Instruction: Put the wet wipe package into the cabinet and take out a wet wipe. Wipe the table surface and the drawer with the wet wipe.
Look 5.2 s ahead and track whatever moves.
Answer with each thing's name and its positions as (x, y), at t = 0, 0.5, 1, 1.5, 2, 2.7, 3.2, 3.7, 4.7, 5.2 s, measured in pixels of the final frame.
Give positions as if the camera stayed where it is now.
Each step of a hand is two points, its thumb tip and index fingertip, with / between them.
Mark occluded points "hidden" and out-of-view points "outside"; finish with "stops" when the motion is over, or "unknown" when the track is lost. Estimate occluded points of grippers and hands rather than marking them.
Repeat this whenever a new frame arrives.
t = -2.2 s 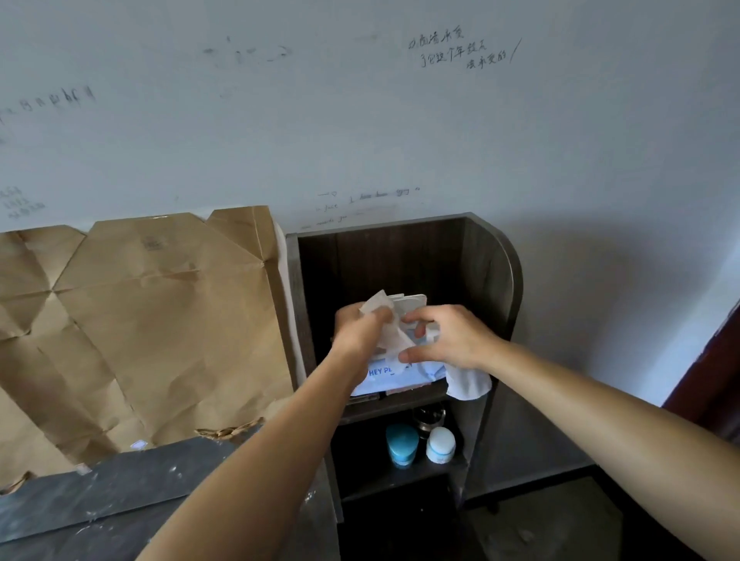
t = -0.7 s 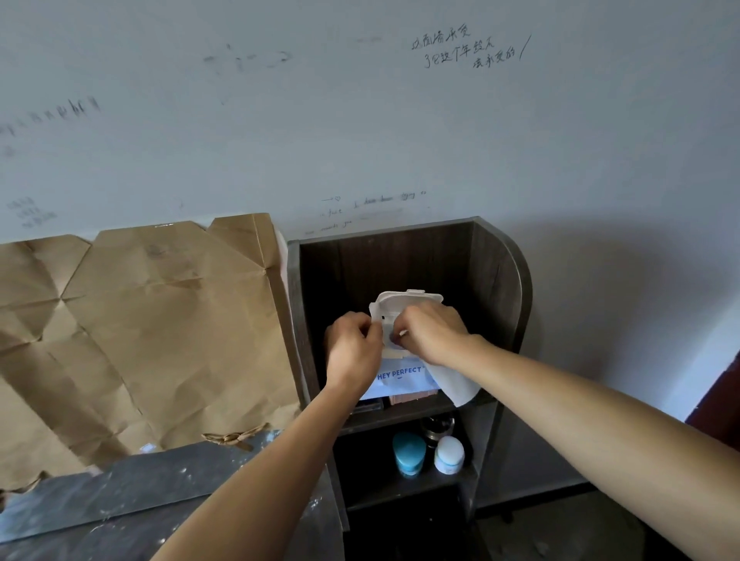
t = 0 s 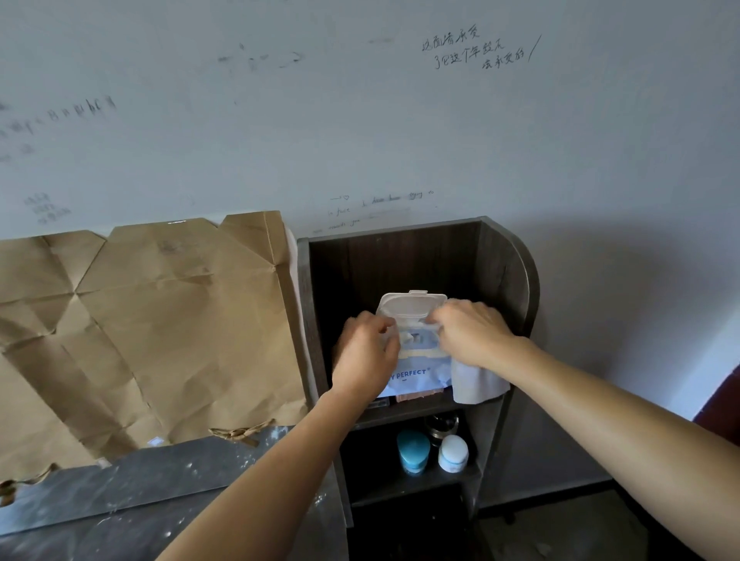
white wet wipe: (476, 383) (492, 384) (491, 417) (452, 454) outside outside outside outside outside outside
left hand: (391, 328)/(391, 325) (408, 359)/(412, 355) (387, 375)/(396, 357) (368, 438)/(376, 438) outside outside outside outside outside outside
right hand: (442, 326)/(422, 319) (452, 323)/(418, 306) (459, 361)/(422, 335) (429, 387)/(418, 385) outside outside outside outside outside outside

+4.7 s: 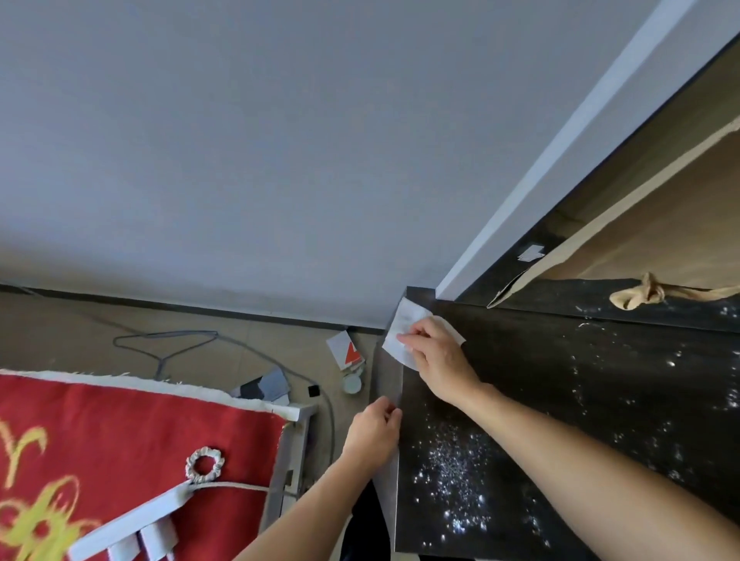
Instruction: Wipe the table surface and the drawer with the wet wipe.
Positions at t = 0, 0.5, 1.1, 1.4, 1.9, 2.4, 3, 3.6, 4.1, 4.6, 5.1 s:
white wet wipe: (413, 329) (426, 292) (462, 331) (509, 323) (501, 343) (431, 372) (495, 354) (443, 418) (496, 411) (436, 446) (415, 478)
left hand: (398, 407)/(396, 420) (397, 409)/(396, 424) (416, 294)/(409, 286) (421, 297)/(416, 292) (425, 296)/(417, 293) (429, 289)/(414, 300) (427, 290)/(414, 295) (446, 314)/(426, 292) (446, 311)/(428, 296) (447, 310)/(429, 294) (447, 329)/(433, 291)
right hand: (409, 347)/(400, 334) (420, 321)/(414, 282) (465, 346)/(458, 336) (500, 335)/(493, 319) (501, 371)/(488, 351) (447, 408)/(427, 374) (503, 385)/(487, 353) (468, 462)/(444, 425) (506, 415)/(508, 396) (450, 457)/(447, 456) (427, 494)/(418, 493)

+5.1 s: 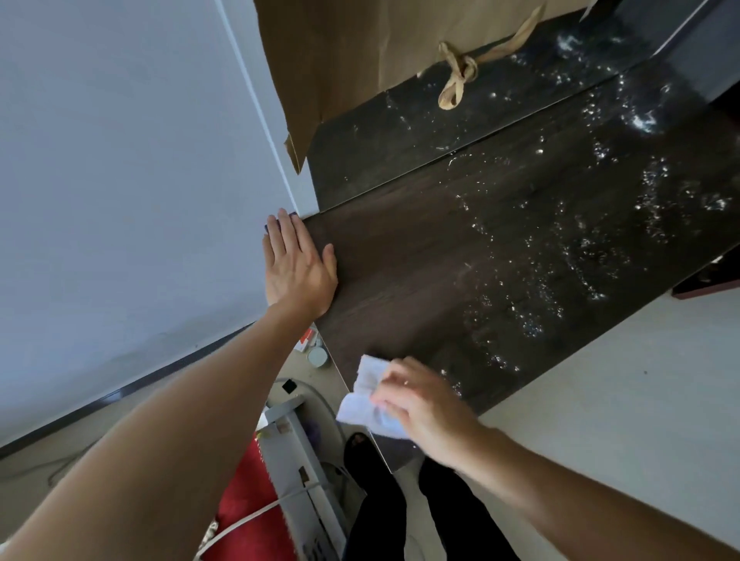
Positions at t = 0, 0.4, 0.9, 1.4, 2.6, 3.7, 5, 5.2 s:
white wet wipe: (370, 399) (378, 395) (446, 345) (400, 444) (455, 374) (437, 268) (429, 184) (467, 166)
left hand: (327, 242)/(293, 214) (331, 251)/(301, 220) (340, 260)/(310, 229) (342, 263)/(314, 234) (363, 296)/(347, 271) (366, 298)/(347, 269) (387, 270)/(356, 239) (385, 272)/(356, 244)
right hand: (388, 405)/(380, 410) (402, 391)/(376, 395) (460, 352)/(457, 348) (419, 466)/(398, 460) (493, 401)/(456, 382) (471, 308)/(437, 278) (446, 213)/(423, 188) (476, 190)/(467, 166)

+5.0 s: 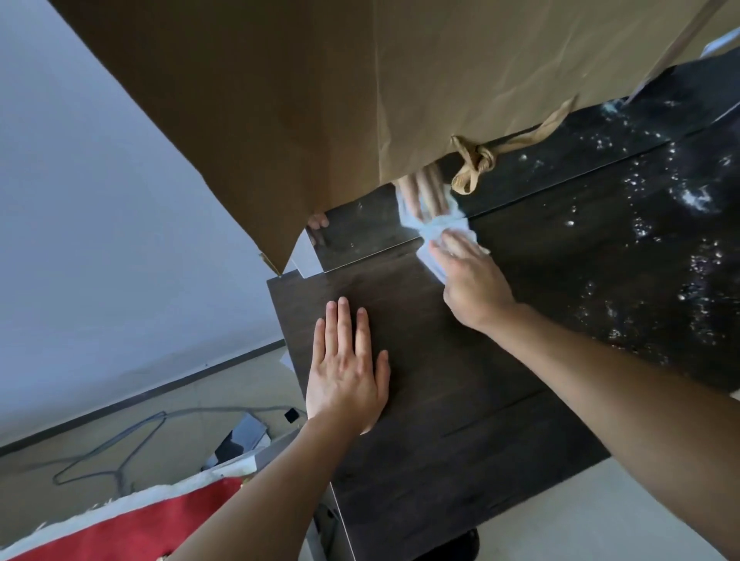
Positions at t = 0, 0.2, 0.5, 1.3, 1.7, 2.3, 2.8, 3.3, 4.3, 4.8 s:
white wet wipe: (443, 250) (487, 233) (408, 261) (511, 249) (523, 222) (606, 184) (520, 219) (605, 227) (567, 367) (610, 372)
left hand: (385, 347)/(358, 305) (383, 347)/(357, 309) (380, 348)/(355, 312) (424, 325)/(406, 296) (470, 305)/(436, 282) (472, 303)/(436, 281) (474, 301)/(437, 281) (469, 306)/(439, 283) (503, 387)/(464, 353) (501, 388)/(466, 353)
right hand: (458, 283)/(436, 253) (495, 259)/(487, 232) (431, 281)/(404, 252) (542, 288)/(512, 256) (553, 247)/(525, 221) (617, 193)/(602, 182) (552, 229)/(521, 206) (624, 251)/(605, 241) (614, 408)/(568, 374) (645, 410)/(615, 374)

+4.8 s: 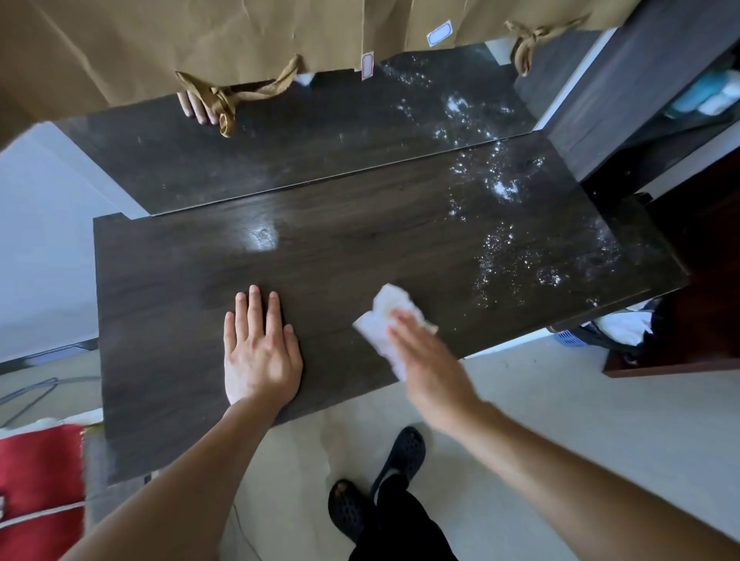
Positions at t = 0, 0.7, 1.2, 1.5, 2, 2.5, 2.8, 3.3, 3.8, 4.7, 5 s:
white wet wipe: (388, 323) (373, 338) (420, 315) (413, 334) (497, 286) (514, 217) (481, 219) (458, 178) (475, 156) (531, 145) (460, 197)
left hand: (285, 327)/(267, 298) (273, 329)/(264, 302) (263, 333)/(253, 305) (281, 332)/(271, 305) (372, 285)/(354, 258) (372, 273)/(355, 245) (375, 271)/(354, 247) stops
right hand: (411, 356)/(393, 325) (402, 375)/(376, 342) (447, 348)/(428, 318) (433, 376)/(416, 346) (516, 316)/(504, 286) (526, 254)/(516, 227) (506, 252)/(488, 226) (465, 211)/(456, 176) (476, 177)/(464, 159) (533, 171)/(522, 149) (482, 231)/(463, 210)

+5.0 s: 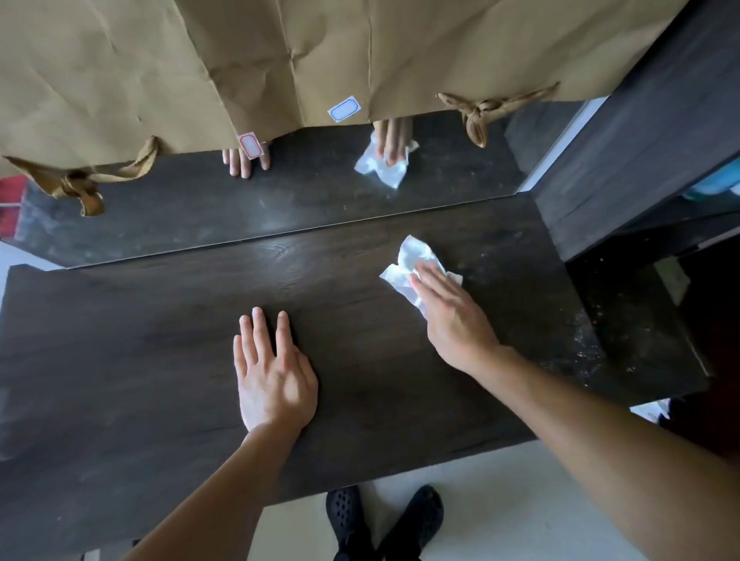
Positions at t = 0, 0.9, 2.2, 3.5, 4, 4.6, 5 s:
white wet wipe: (414, 270) (396, 327) (519, 394) (563, 372) (554, 350) (536, 278) (528, 271)
left hand: (290, 352)/(276, 320) (291, 352)/(277, 318) (372, 363)/(365, 322) (378, 351)/(366, 317) (418, 343)/(386, 314) (419, 339)/(386, 313) (411, 339)/(386, 313)
right hand: (435, 312)/(416, 285) (422, 368)/(402, 330) (529, 438)/(529, 404) (574, 402)/(563, 380) (580, 381)/(561, 353) (553, 310)/(537, 288) (552, 306)/(533, 278)

